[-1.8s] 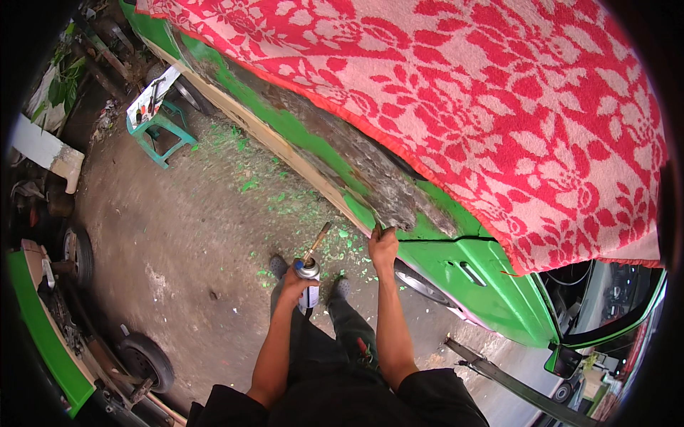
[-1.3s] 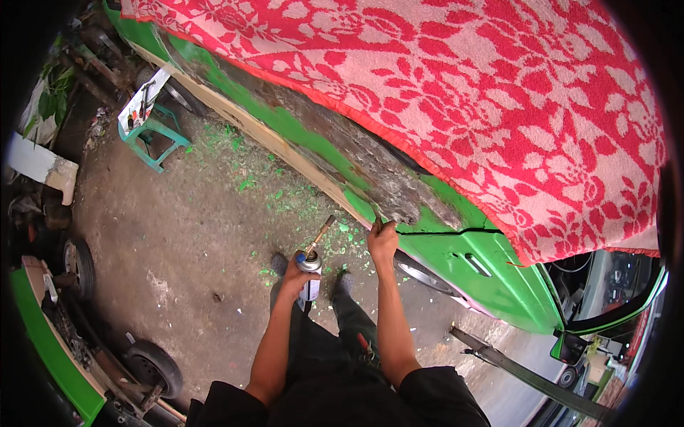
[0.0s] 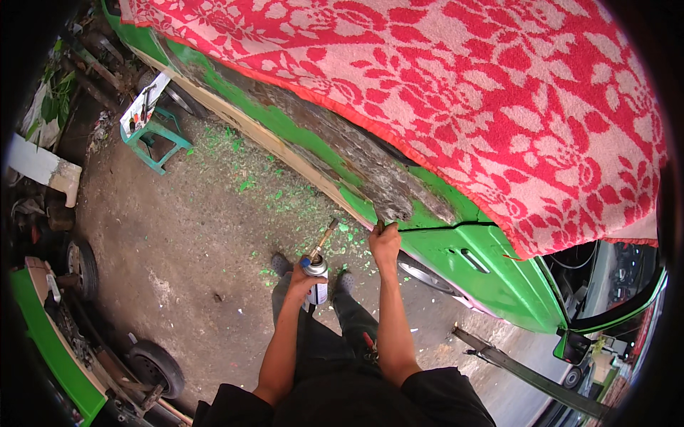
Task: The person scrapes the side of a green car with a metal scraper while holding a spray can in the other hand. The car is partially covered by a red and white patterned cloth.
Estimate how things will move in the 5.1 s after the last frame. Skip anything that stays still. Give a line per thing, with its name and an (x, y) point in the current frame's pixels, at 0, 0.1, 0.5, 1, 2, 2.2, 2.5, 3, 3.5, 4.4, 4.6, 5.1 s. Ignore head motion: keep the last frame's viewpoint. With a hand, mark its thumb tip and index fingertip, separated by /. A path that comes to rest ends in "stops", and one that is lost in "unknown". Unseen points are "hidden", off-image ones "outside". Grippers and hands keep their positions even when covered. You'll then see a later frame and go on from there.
spray can with torch nozzle: (315, 267) (315, 268) (317, 265) (322, 263) (316, 268) (307, 270) (308, 267) (305, 269) (325, 270) (341, 256) (332, 256) (303, 275)
metal scraper: (381, 221) (380, 221) (382, 221) (385, 220) (367, 212) (365, 211) (368, 214) (380, 219) (379, 225) (382, 227) (379, 221) (375, 215)
left hand: (326, 282)/(318, 262) (327, 282)/(318, 263) (329, 280)/(322, 261) (332, 278)/(326, 259) (328, 281)/(319, 261) (322, 282)/(312, 264) (320, 280)/(309, 264) (318, 281)/(307, 264) (336, 284)/(328, 265) (350, 268)/(344, 250) (342, 269)/(335, 250) (316, 288)/(305, 271)
right hand: (377, 225)/(386, 229) (378, 225)/(386, 231) (380, 223)/(387, 230) (382, 221)/(387, 232) (367, 214)/(375, 220) (366, 215)/(372, 221) (371, 221)/(376, 228) (377, 228)/(385, 231) (383, 233)/(389, 240) (380, 232)/(388, 237) (377, 227)/(385, 229) (374, 221)/(382, 221)

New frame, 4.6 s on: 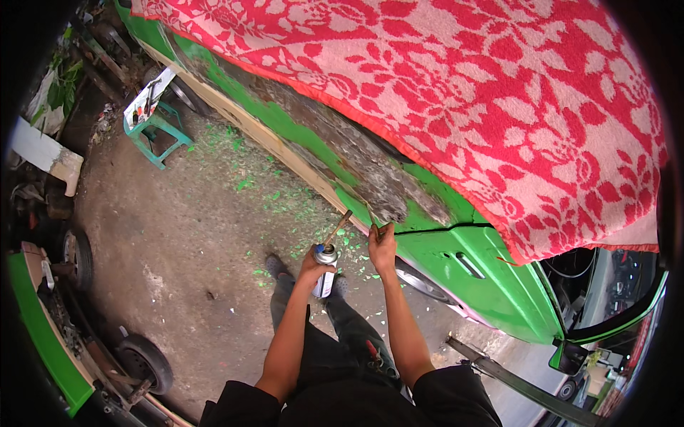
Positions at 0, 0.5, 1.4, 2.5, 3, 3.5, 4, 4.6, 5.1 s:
spray can with torch nozzle: (326, 256) (296, 274) (303, 269) (307, 273) (293, 267) (304, 266) stops
left hand: (335, 270)/(329, 251) (308, 288)/(298, 270) (314, 284)/(304, 263) (318, 288)/(309, 269) (304, 284)/(295, 260) (314, 282)/(306, 261) stops
right hand: (373, 229)/(381, 232) (370, 222)/(378, 223) (369, 227)/(379, 226) (373, 220)/(389, 216) (374, 226)/(387, 223) (377, 224)/(386, 225) stops

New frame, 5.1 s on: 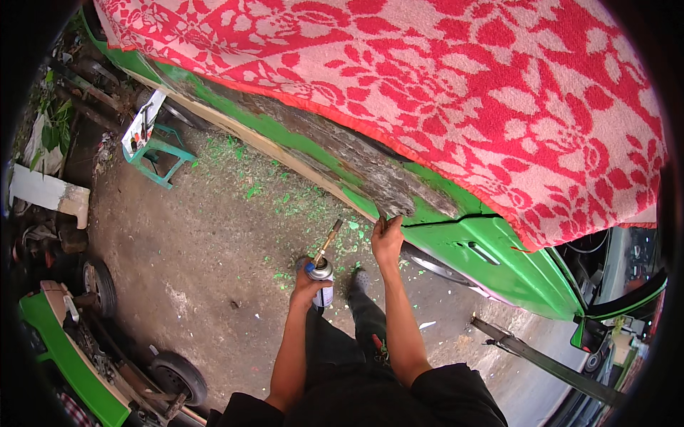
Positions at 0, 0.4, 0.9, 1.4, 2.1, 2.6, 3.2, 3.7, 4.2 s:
spray can with torch nozzle: (321, 271) (323, 271) (324, 271) (320, 270) (314, 266) (319, 266) (318, 263) (319, 249) (315, 245)
metal scraper: (383, 217) (383, 214) (380, 214) (369, 208) (373, 212) (370, 210) (369, 209) (362, 205) (360, 208)
left hand: (332, 284)/(321, 264) (334, 285)/(324, 265) (335, 284)/(323, 263) (333, 286)/(320, 262) (327, 280)/(316, 260) (330, 279)/(319, 260) (330, 276)/(318, 259) (330, 263)/(320, 246) (327, 258)/(316, 242)
right hand: (381, 223)/(390, 222) (380, 219)/(389, 218) (377, 219)/(386, 221) (368, 211)/(376, 213) (372, 218)/(380, 222) (369, 215)/(378, 217) (368, 216)/(376, 219) (361, 210)/(368, 213) (359, 214)/(367, 218)

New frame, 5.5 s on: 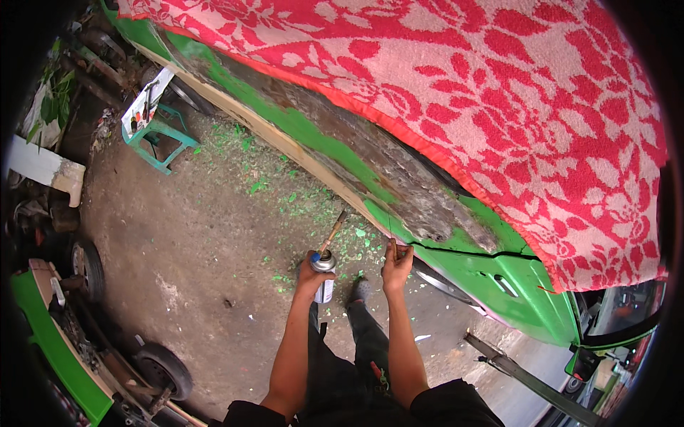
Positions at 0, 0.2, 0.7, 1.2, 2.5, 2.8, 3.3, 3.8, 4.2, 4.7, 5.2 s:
spray can with torch nozzle: (324, 264) (325, 269) (340, 288) (360, 287) (368, 274) (371, 273) (364, 273) (359, 274) (364, 274) stops
metal scraper: (392, 236) (403, 261) (408, 257) (427, 266) (412, 239) stops
left hand: (336, 277)/(325, 259) (337, 285)/(326, 265) (354, 305)/(345, 281) (370, 302)/(364, 278) (379, 290)/(373, 271) (380, 290)/(374, 268) (376, 288)/(368, 267) (370, 288)/(362, 266) (374, 290)/(368, 267) stops
right hand: (390, 245)/(396, 248) (400, 264)/(407, 267) (412, 269)/(418, 270) (427, 270)/(430, 273) (411, 244)/(420, 247) stops

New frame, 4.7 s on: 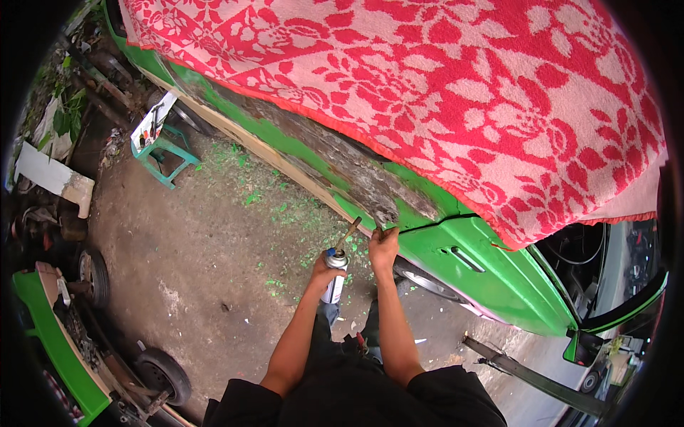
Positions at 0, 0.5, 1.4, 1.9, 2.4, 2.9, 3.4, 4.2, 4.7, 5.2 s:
spray can with torch nozzle: (336, 262) (336, 261) (329, 264) (312, 266) (306, 269) (304, 275) (301, 274) (307, 273) (306, 275) (291, 261)
metal scraper: (378, 225) (381, 229) (379, 230) (368, 228) (370, 224) (362, 213) (362, 214) (361, 220) (357, 216) (348, 212)
left hand: (346, 274)/(340, 256) (347, 275)/(341, 255) (339, 276)/(332, 259) (324, 278)/(316, 262) (318, 282)/(309, 265) (316, 286)/(308, 271) (315, 286)/(307, 272) (320, 286)/(309, 270) (318, 286)/(309, 270) (306, 272)/(295, 256)
right hand: (378, 231)/(386, 232) (380, 230)/(387, 237) (382, 234)/(389, 241) (371, 236)/(379, 242) (371, 228)/(379, 237) (363, 217)/(370, 224) (364, 217)/(370, 226) (363, 224)/(369, 232) (351, 224)/(359, 230) (347, 218)/(356, 222)

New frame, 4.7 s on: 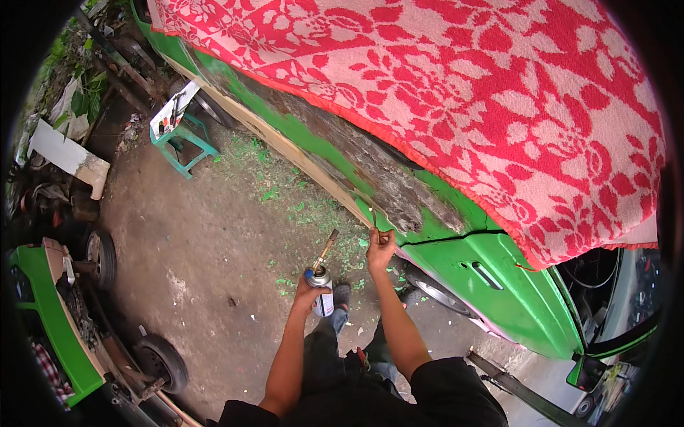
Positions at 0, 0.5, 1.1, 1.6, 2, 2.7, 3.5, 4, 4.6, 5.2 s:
spray can with torch nozzle: (318, 279) (304, 263) (327, 261) (321, 263) (320, 264) (319, 265) (324, 264) (321, 265) (330, 271) (332, 271)
metal scraper: (375, 222) (367, 218) (383, 228) (383, 238) (377, 230) (383, 240) (407, 231) (402, 237) (392, 230) (389, 231)
left hand: (330, 292)/(322, 273) (319, 276)/(309, 259) (337, 277)/(331, 257) (330, 278)/(325, 258) (331, 279)/(325, 258) (328, 279)/(323, 260) (334, 280)/(329, 259) (331, 280)/(326, 261) (338, 287)/(333, 266) (342, 288)/(335, 265)
right hand: (369, 230)/(375, 237) (365, 223)/(374, 229) (394, 234)/(389, 237) (393, 236)/(402, 240) (388, 236)/(391, 242) (395, 250)/(388, 253) (413, 244)/(416, 247) (395, 249)/(403, 249) (391, 236)/(398, 240) (389, 236)/(395, 241)

